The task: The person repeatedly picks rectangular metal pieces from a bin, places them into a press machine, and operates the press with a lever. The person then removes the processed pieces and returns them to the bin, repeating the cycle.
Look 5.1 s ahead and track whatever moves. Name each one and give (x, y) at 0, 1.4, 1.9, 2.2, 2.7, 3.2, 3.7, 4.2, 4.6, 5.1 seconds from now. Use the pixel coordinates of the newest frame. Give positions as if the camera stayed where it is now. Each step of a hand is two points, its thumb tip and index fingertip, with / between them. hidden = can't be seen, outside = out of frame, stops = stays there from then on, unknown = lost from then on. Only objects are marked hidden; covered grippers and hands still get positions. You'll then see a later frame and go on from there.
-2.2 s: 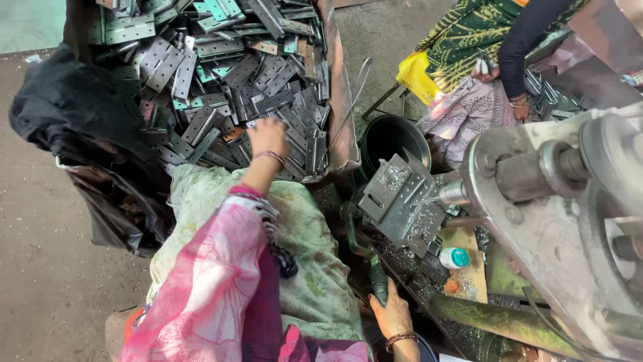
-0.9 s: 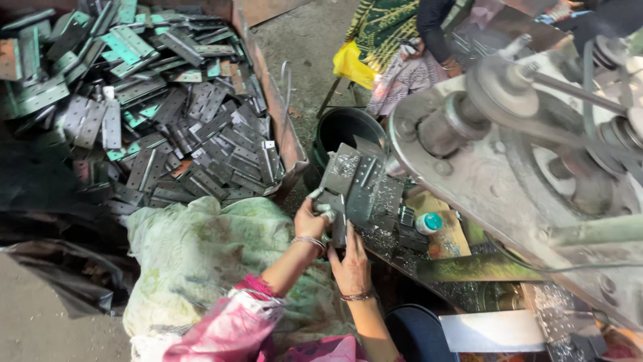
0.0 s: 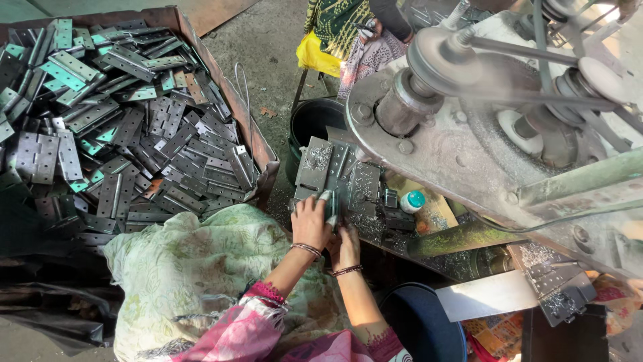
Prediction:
press lever with green grip: hidden (348, 270) (349, 271) (340, 271) (346, 264) (351, 267) (340, 268) (353, 276) (361, 266) (359, 280)
steel hinge: (330, 206) (342, 165) (345, 163) (346, 155) (346, 161) (345, 161) (346, 159) (341, 207) (345, 217) (345, 204)
left hand: (327, 222)/(322, 199) (333, 203)/(332, 190) (334, 200)/(335, 183) (335, 190)/(339, 172) (338, 180)/(337, 170) (336, 184)/(335, 170) (336, 180)/(337, 167) (330, 236)/(332, 219) (337, 232)/(339, 220) (328, 203)/(326, 184)
right hand: (343, 223)/(342, 214) (343, 284)/(359, 252) (344, 283)/(358, 257) (332, 284)/(350, 260) (341, 281)/(353, 261) (345, 281)/(354, 261) (334, 281)/(349, 262) (346, 287)/(359, 271) (355, 262)/(366, 247) (360, 219)/(362, 208)

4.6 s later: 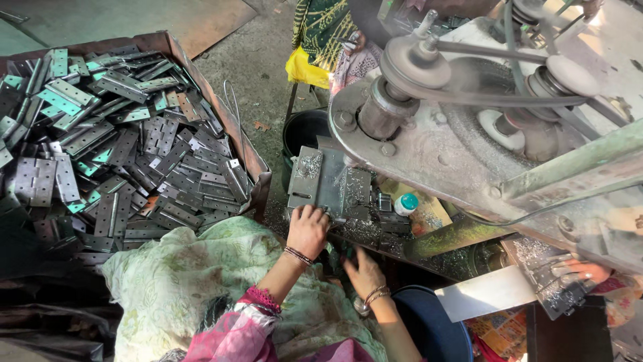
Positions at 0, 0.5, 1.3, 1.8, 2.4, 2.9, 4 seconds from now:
press lever with green grip: (350, 263) (348, 278) (342, 267) (335, 270) (338, 269) (333, 270) (332, 270)
steel hinge: (330, 214) (331, 203) (330, 188) (325, 181) (328, 169) (326, 164) (328, 154)
left hand: (323, 230)/(324, 218) (312, 201)/(310, 183) (326, 211)/(323, 205) (325, 209)/(321, 203) (324, 196)/(321, 187) (321, 191)/(320, 181) (324, 182)/(323, 172)
right hand: (344, 261)/(355, 245) (347, 217)/(348, 206) (341, 284)/(352, 251) (337, 290)/(348, 259) (336, 284)/(346, 259) (330, 282)/(343, 260) (336, 276)/(344, 259)

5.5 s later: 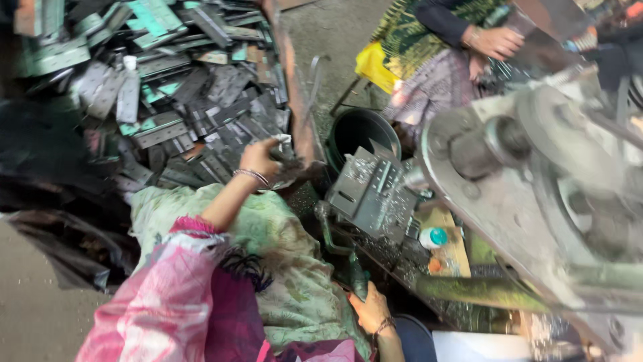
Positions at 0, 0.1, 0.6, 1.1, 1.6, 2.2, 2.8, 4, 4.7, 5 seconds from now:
press lever with green grip: (358, 279) (361, 287) (364, 299) (355, 297) (360, 294) (359, 291) (362, 288) (357, 290) (362, 289) (360, 294)
steel hinge: (284, 161) (323, 200) (385, 202) (383, 191) (386, 187) (388, 180) (389, 178) (382, 189) (382, 188) (360, 234)
left hand: (272, 167)/(277, 143) (312, 185)/(314, 160) (369, 253)/(365, 233) (364, 232)/(361, 222) (369, 226)/(368, 212) (371, 211)/(372, 198) (371, 210)/(371, 198) (362, 223)/(361, 213) (371, 208)/(370, 196) (341, 257)/(343, 245)
right hand: (350, 295)/(362, 294) (352, 297)/(364, 291) (353, 307)/(367, 299) (347, 309)/(366, 292) (351, 311)/(366, 290) (351, 306)/(359, 291) (354, 303)/(362, 286) (349, 303)/(360, 289) (350, 306)/(374, 281) (347, 305)/(370, 286)

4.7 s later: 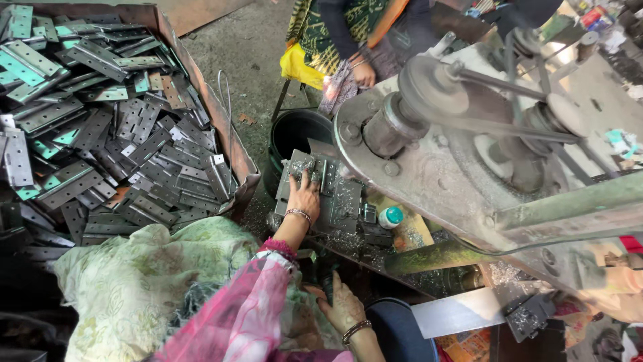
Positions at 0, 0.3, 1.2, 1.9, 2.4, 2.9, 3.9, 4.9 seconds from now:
press lever with green grip: (325, 282) (325, 287) (339, 309) (320, 298) (329, 290) (331, 287) (315, 290) (317, 264)
steel hinge: (325, 176) (314, 227) (336, 229) (318, 202) (323, 197) (323, 187) (325, 174) hidden
left hand: (318, 198)/(316, 187) (300, 256)/(300, 242) (304, 216)/(306, 203) (316, 227)/(312, 212) (316, 219)/(314, 205) (319, 207)/(316, 199) (316, 202)/(315, 191) (156, 179)/(136, 168)
right hand: (320, 302)/(338, 270) (317, 302)/(336, 276) (349, 241)/(352, 232) (314, 310)/(330, 285) (324, 303)/(335, 283) (328, 305)/(335, 287) (310, 302)/(326, 278) (318, 281)/(328, 270)

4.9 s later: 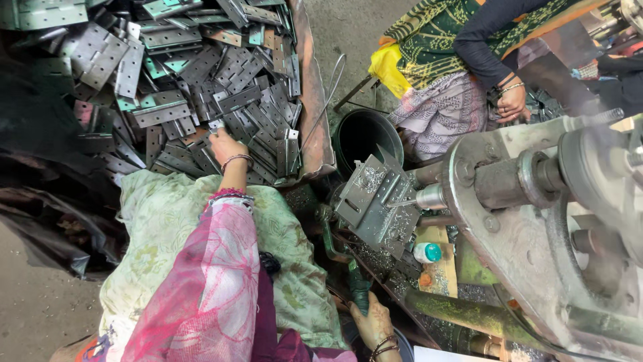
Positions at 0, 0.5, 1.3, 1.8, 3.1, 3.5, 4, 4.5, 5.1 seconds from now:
press lever with green grip: (358, 287) (357, 287) (361, 320) (353, 317) (338, 311) (348, 312) (339, 310) (348, 323) (352, 350)
steel hinge: hidden (215, 126) (379, 247) (385, 217) (389, 210) (390, 209) (392, 207) (364, 257) (381, 272)
left hand: (235, 142)/(220, 124) (222, 128)/(201, 106) (355, 275)/(375, 269) (361, 258)/(358, 246) (375, 227)/(375, 214) (369, 231)/(372, 217) (372, 229)/(374, 217) (339, 281)/(344, 266) (363, 270)/(365, 264)
right hand: (351, 304)/(363, 296) (351, 303)/(362, 295) (344, 325)/(362, 322) (339, 334)/(361, 313) (329, 320)/(347, 303) (336, 326)/(349, 310) (327, 325)/(341, 308) (336, 331)/(351, 321) (382, 292)/(387, 283)

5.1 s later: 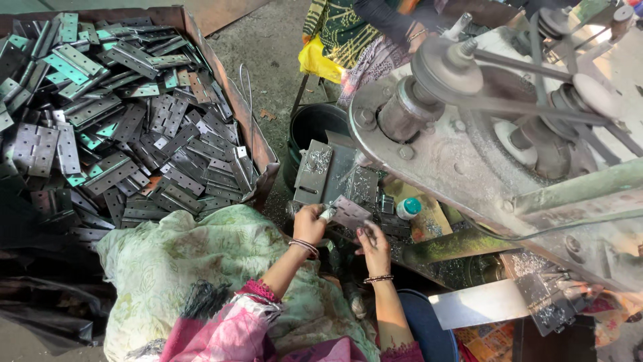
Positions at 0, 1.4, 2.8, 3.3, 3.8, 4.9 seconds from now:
press lever with green grip: (352, 293) (343, 267) (328, 262) (333, 261) (339, 263) (335, 242)
steel hinge: (350, 213) (335, 174) (339, 159) (342, 153) (339, 156) hidden
left hand: (329, 216)/(331, 211) (328, 197)/(328, 185) (332, 180)/(333, 167) (335, 171)/(336, 159) (332, 181)/(333, 167) (194, 159)/(174, 158)
right hand: (359, 232)/(363, 224) (340, 280)/(350, 256) (326, 276)/(335, 252) (330, 277)/(344, 253) (335, 276)/(345, 251) (338, 259)/(346, 233)

